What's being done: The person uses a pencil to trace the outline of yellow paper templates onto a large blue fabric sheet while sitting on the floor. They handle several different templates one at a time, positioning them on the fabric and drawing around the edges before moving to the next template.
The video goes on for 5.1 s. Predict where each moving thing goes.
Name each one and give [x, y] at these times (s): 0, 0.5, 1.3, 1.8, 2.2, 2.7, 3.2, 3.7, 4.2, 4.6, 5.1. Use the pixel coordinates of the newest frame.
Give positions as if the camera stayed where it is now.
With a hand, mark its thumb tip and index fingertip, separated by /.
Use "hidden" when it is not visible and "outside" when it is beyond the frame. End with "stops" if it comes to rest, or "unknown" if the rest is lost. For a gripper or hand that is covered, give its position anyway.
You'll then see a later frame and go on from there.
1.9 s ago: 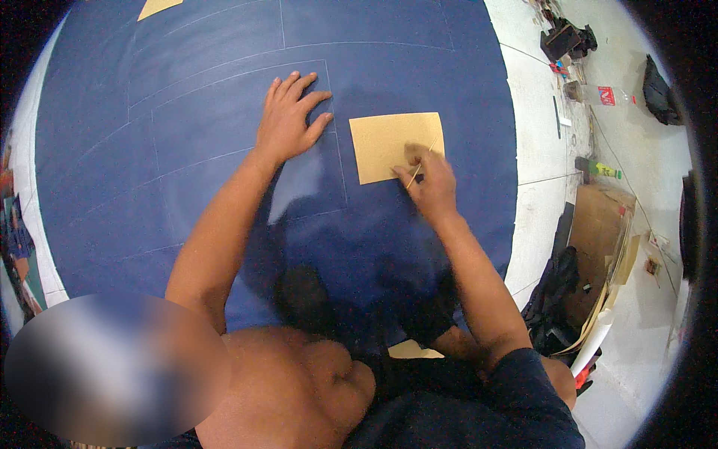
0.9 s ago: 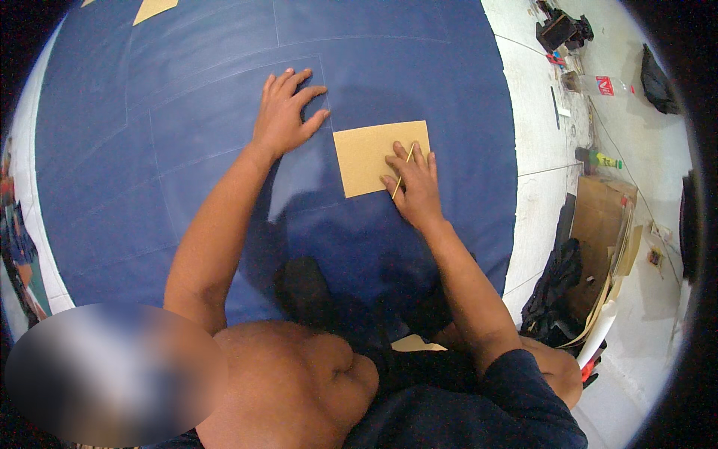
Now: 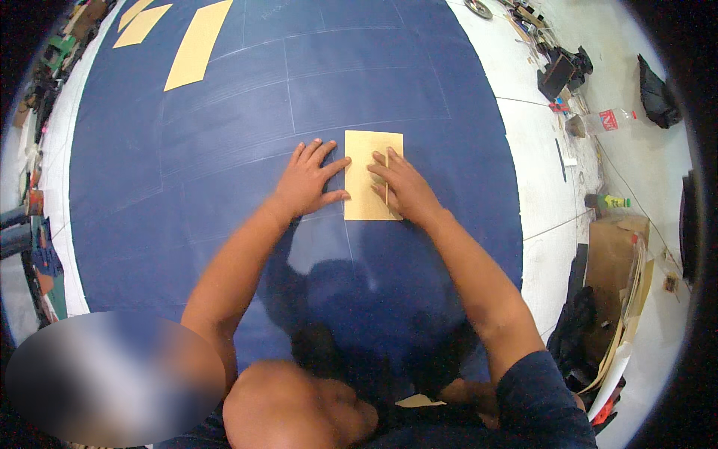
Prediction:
thin yellow pencil: [387, 182] [400, 188] [406, 187] [405, 189] [403, 189] [403, 190] [401, 150] [346, 128] [346, 119] [414, 119] [398, 124]
right hand: [373, 185]/[370, 168] [387, 193]/[386, 176] [393, 188]/[391, 174] [392, 188]/[390, 175] [391, 188]/[391, 176] [390, 190]/[389, 177] [385, 143]/[379, 137] [339, 136]/[342, 132] [339, 122]/[341, 118] [405, 119]/[405, 118] [391, 126]/[391, 122]

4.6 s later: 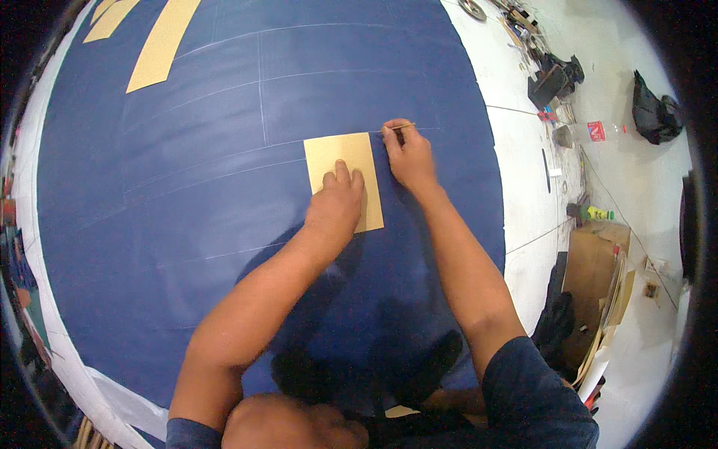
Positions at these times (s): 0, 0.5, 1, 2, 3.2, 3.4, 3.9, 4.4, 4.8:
rectangular yellow paper template: [343, 184] [341, 184] [343, 186] [341, 180] [342, 180] [342, 182] [397, 175] stops
thin yellow pencil: [397, 128] [380, 133] [381, 125] [397, 220] [400, 219] [417, 218] [431, 214] stops
left hand: [354, 212]/[357, 173] [349, 213]/[363, 172] [352, 214]/[367, 173] [352, 209]/[363, 168] [349, 207]/[363, 165] [349, 210]/[352, 165] [385, 192]/[390, 161] [383, 194]/[385, 161] [379, 198]/[384, 162]
right hand: [387, 129]/[388, 126] [372, 135]/[371, 131] [373, 127]/[376, 124] [390, 222]/[388, 216] [392, 221]/[392, 216] [414, 219]/[412, 212] [413, 215]/[417, 203] stops

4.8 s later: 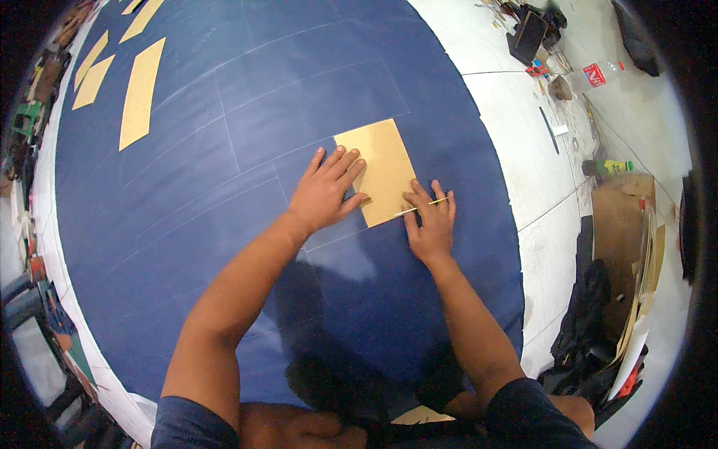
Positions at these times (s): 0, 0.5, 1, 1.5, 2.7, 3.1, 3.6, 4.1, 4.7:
thin yellow pencil: [423, 205] [423, 205] [423, 203] [422, 205] [457, 168] [408, 114] [409, 128] [437, 200] [439, 203]
left hand: [364, 198]/[361, 161] [365, 200]/[360, 160] [365, 198]/[361, 157] [366, 207]/[360, 159] [359, 206]/[388, 154] [362, 206]/[392, 157] [362, 206]/[395, 152] [360, 207]/[403, 155] [361, 206]/[404, 156]
right hand: [407, 209]/[406, 195] [408, 209]/[407, 195] [409, 207]/[408, 192] [407, 208]/[406, 193] [458, 162]/[443, 158] [404, 113]/[401, 112] [406, 129]/[404, 128] [432, 201]/[429, 199] [434, 203]/[432, 198]

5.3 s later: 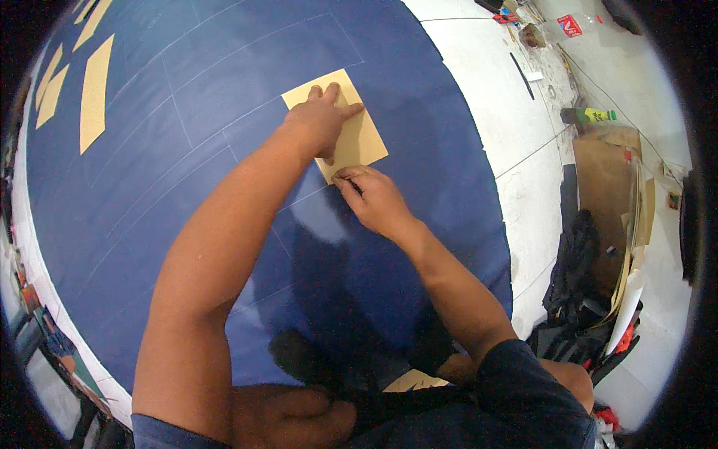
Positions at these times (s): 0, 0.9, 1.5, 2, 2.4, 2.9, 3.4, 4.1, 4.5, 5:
rectangular yellow paper template: [335, 124] [336, 123] [383, 117] [387, 108] stops
thin yellow pencil: [349, 176] [472, 127] [425, 149] [434, 140] [435, 141] [437, 146] [437, 142] [434, 141] [432, 138] [449, 99]
right hand: [340, 183]/[339, 178] [458, 131]/[452, 129] [412, 157]/[414, 144] [420, 145]/[415, 131] [423, 147]/[417, 133] [424, 149]/[418, 136] [423, 146]/[417, 132] [421, 145]/[416, 132] [420, 144]/[414, 130] [443, 98]/[434, 88]

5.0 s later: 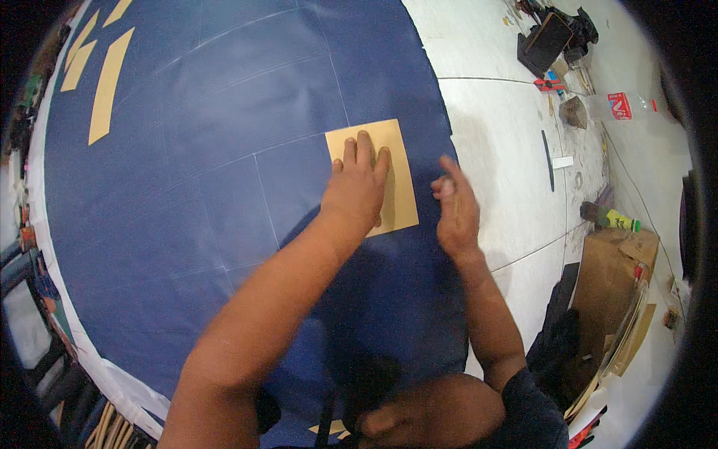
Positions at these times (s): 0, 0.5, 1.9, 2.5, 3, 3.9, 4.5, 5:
rectangular yellow paper template: [371, 178] [371, 179] [371, 180] [371, 178] [372, 179] [370, 177] [369, 175] [315, 269]
thin yellow pencil: [444, 185] [366, 114] [418, 153] [436, 226] [444, 230] [433, 226] [459, 224] [362, 279]
left hand: [372, 218]/[383, 148] [372, 220]/[378, 153] [371, 216]/[394, 147] [369, 217]/[395, 144] [370, 218]/[397, 145] [369, 217]/[395, 145] [364, 216]/[380, 146] [308, 298]/[292, 265]
right hand: [437, 184]/[432, 167] [360, 118]/[359, 114] [413, 155]/[412, 148] [426, 227]/[427, 220] [422, 231]/[422, 223] [415, 230]/[417, 223] [448, 221]/[444, 217] [350, 286]/[355, 274]

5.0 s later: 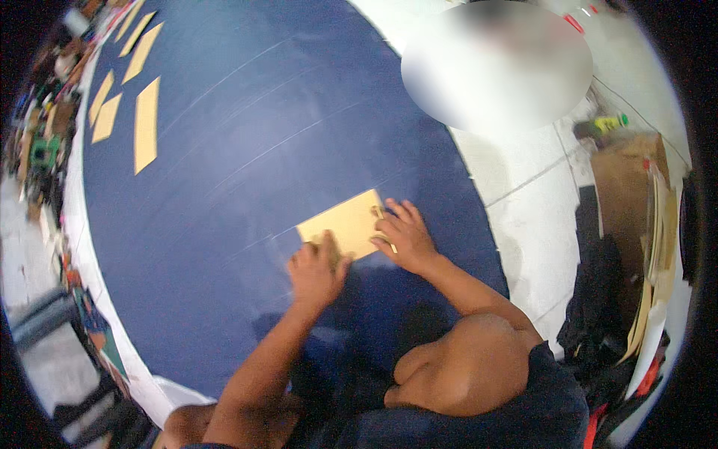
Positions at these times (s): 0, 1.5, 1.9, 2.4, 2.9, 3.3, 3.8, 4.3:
rectangular yellow paper template: [344, 229] [324, 241] stops
thin yellow pencil: [386, 229] [368, 237] [366, 237] [366, 238] [366, 240] [367, 236] [366, 238] [338, 278]
left hand: [344, 259]/[325, 231] [297, 268]/[282, 244] [297, 268]/[281, 245] [296, 269]/[281, 244] [295, 268]/[280, 245] [295, 268]/[280, 243] [319, 266]/[317, 236] [318, 264]/[330, 229]
right hand: [377, 237]/[380, 226] [352, 250]/[358, 236] [351, 250]/[357, 235] [351, 251]/[357, 236] [351, 251]/[356, 235] [351, 250]/[357, 234] [351, 250]/[355, 234] [327, 274]/[320, 266]

